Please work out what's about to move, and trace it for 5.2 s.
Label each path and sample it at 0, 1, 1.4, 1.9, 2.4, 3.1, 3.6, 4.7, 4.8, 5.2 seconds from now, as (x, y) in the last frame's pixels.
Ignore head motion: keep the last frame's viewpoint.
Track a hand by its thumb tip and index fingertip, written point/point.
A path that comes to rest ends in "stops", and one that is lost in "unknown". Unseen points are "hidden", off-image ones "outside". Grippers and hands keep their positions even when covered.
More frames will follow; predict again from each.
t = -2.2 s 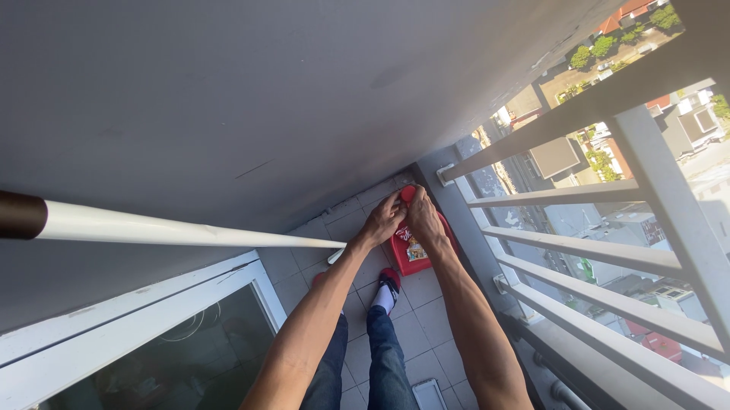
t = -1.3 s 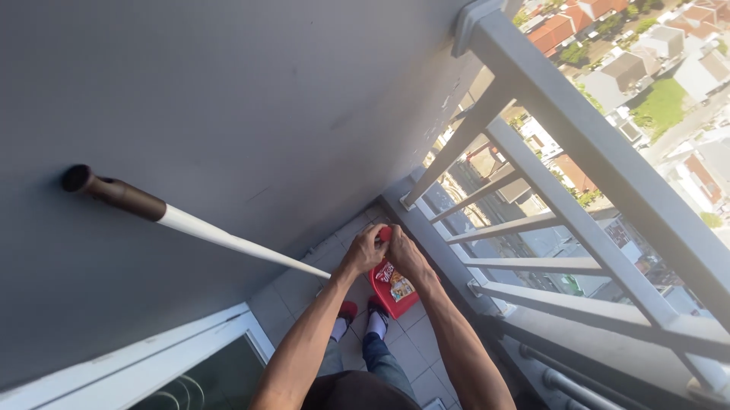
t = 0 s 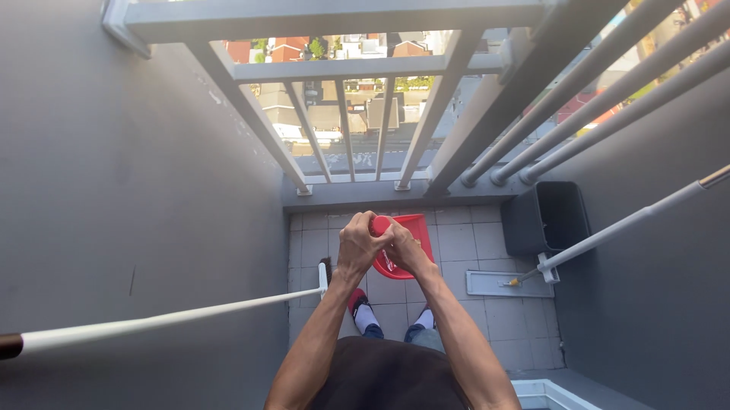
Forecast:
red dustpan with long handle: (401, 244) (534, 240) (551, 228) (581, 222) (582, 197) (605, 182) (619, 175) (620, 167) stops
printed snack wrappers: (390, 261) (510, 263) (533, 220) (576, 226) (575, 199) (605, 185) (620, 180) (616, 171) stops
left hand: (390, 227)/(376, 219) (531, 225)/(532, 232) (574, 231)/(573, 233) (589, 209)/(593, 216) (583, 204)/(581, 211) (585, 212)/(581, 219) (606, 229)/(600, 232) (640, 266)/(592, 245) (640, 270)/(592, 247) (629, 279)/(579, 249)
right hand: (381, 239)/(377, 226) (512, 251)/(514, 231) (553, 238)/(532, 234) (553, 225)/(541, 216) (549, 213)/(539, 206) (569, 207)/(560, 206) (583, 217)/(574, 215) (589, 225)/(580, 217) stops

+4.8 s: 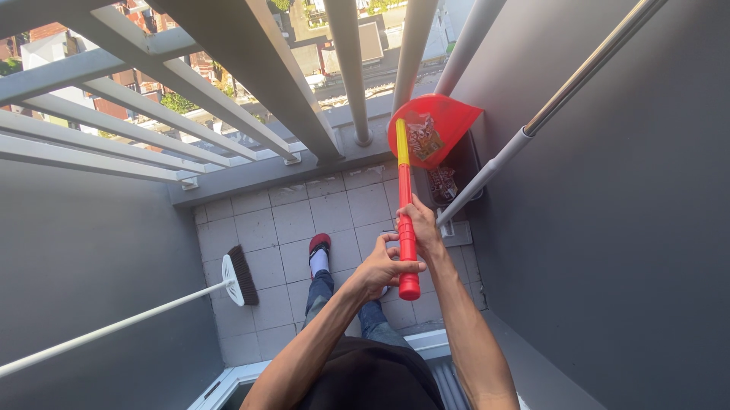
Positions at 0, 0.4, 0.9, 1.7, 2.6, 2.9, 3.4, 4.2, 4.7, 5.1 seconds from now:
red dustpan with long handle: (422, 132) (421, 131) (419, 127) (414, 129) (375, 171) (331, 190) (320, 208) (378, 301) (435, 346) (473, 345)
printed snack wrappers: (422, 138) (422, 138) (428, 154) (424, 191) hidden hidden hidden hidden hidden hidden
left hand: (419, 267)/(398, 235) (409, 279)/(386, 239) (399, 287)/(380, 242) (384, 285)/(369, 236) (336, 247)/(358, 242) (302, 294)/(346, 243) (317, 267)/(335, 233) (408, 322)/(427, 291) (465, 366)/(488, 350) (489, 369)/(513, 356)
right hand: (402, 209)/(399, 196) (396, 215)/(392, 199) (390, 220)/(388, 200) (381, 212)/(381, 191) (368, 198)/(361, 201) (356, 203)/(344, 206) (351, 213)/(343, 206) (401, 291)/(409, 287) (458, 340)/(467, 337) (488, 354)/(500, 351)

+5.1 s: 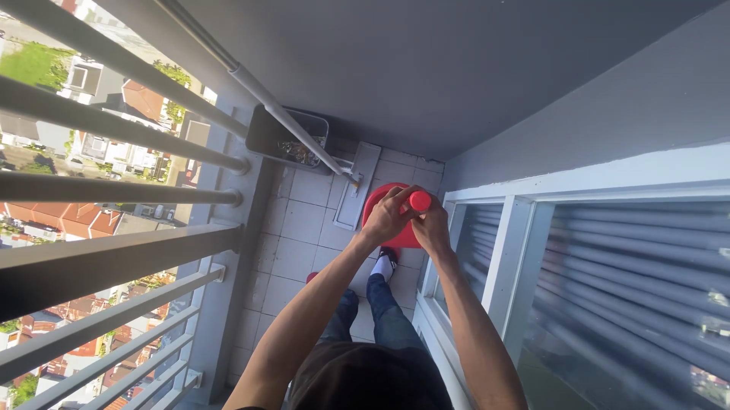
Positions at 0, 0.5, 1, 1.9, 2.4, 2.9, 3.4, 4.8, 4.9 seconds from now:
red dustpan with long handle: (395, 216) (406, 197) (411, 186) (417, 181) (416, 181) (419, 185) stops
left hand: (419, 214)/(419, 187) (437, 198)/(437, 170) (437, 184)/(435, 163) (446, 156)/(445, 143) (444, 155)/(437, 142) (443, 156)/(441, 143) (426, 160)/(421, 140) outside outside
right hand: (408, 207)/(412, 195) (427, 188)/(430, 180) (434, 177)/(436, 163) (442, 156)/(445, 149) (445, 150)/(443, 142) (449, 149)/(457, 135) (438, 153)/(448, 134) outside outside

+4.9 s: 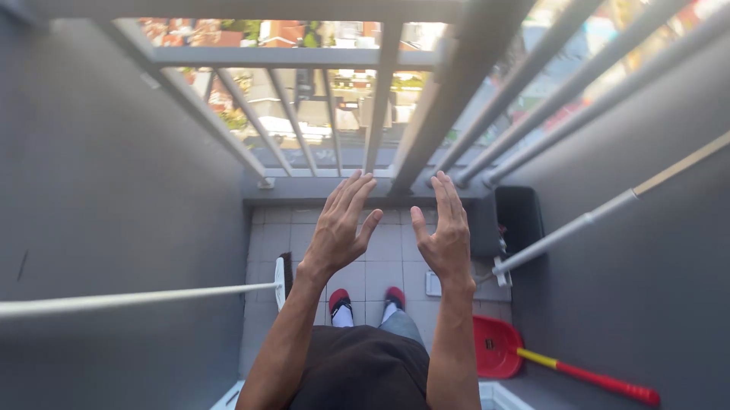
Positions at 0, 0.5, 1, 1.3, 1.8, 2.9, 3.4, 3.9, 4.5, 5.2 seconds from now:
white broom with dark grip: (148, 298) (148, 298) (148, 298) (148, 298) (148, 298) (54, 271) (218, 211) (469, 206) (667, 279) (727, 384)
left hand: (380, 213)/(373, 181) (287, 241)/(263, 223) (203, 316)/(170, 310) (136, 346)/(102, 343) (56, 343)/(26, 338) (84, 265)/(75, 252) (228, 214)/(224, 194) (457, 214)/(471, 188) (660, 287)/(692, 272) (728, 387)/outside
right hand: (416, 211)/(435, 177) (313, 223)/(309, 180) (235, 275)/(210, 237) (170, 297)/(141, 263) (86, 303)/(56, 269) (116, 270)/(80, 247) (235, 226)/(223, 193) (441, 215)/(453, 195) (629, 280)/(652, 269) (692, 372)/(711, 374)

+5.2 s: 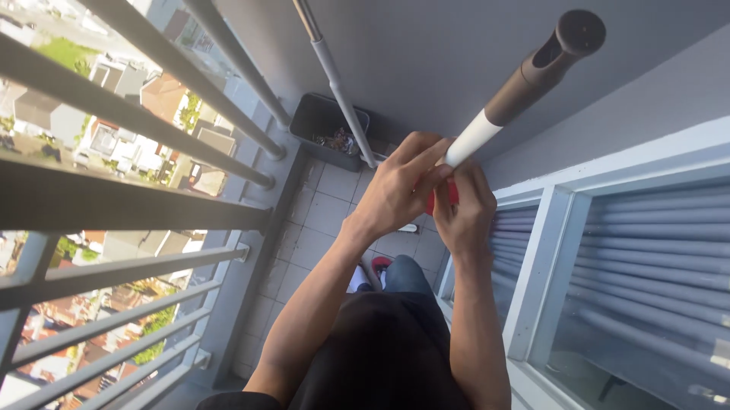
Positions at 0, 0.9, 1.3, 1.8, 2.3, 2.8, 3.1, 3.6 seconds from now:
white broom with dark grip: (452, 159) (558, 121) (599, 100) (613, 76) (606, 53) (611, 43) (604, 39) (609, 33)
left hand: (449, 169)/(457, 140) (563, 122)/(576, 103) (605, 98)/(616, 81) (612, 78)/(624, 63) (607, 52)/(613, 38) (609, 45)/(615, 31) (601, 43)/(606, 23) (553, 56)/(552, 30)
right hand: (439, 171)/(445, 158) (542, 132)/(557, 113) (583, 110)/(597, 90) (591, 91)/(607, 71) (580, 67)/(592, 58) (583, 60)/(596, 51) (576, 52)/(603, 33) (556, 60)/(589, 29)

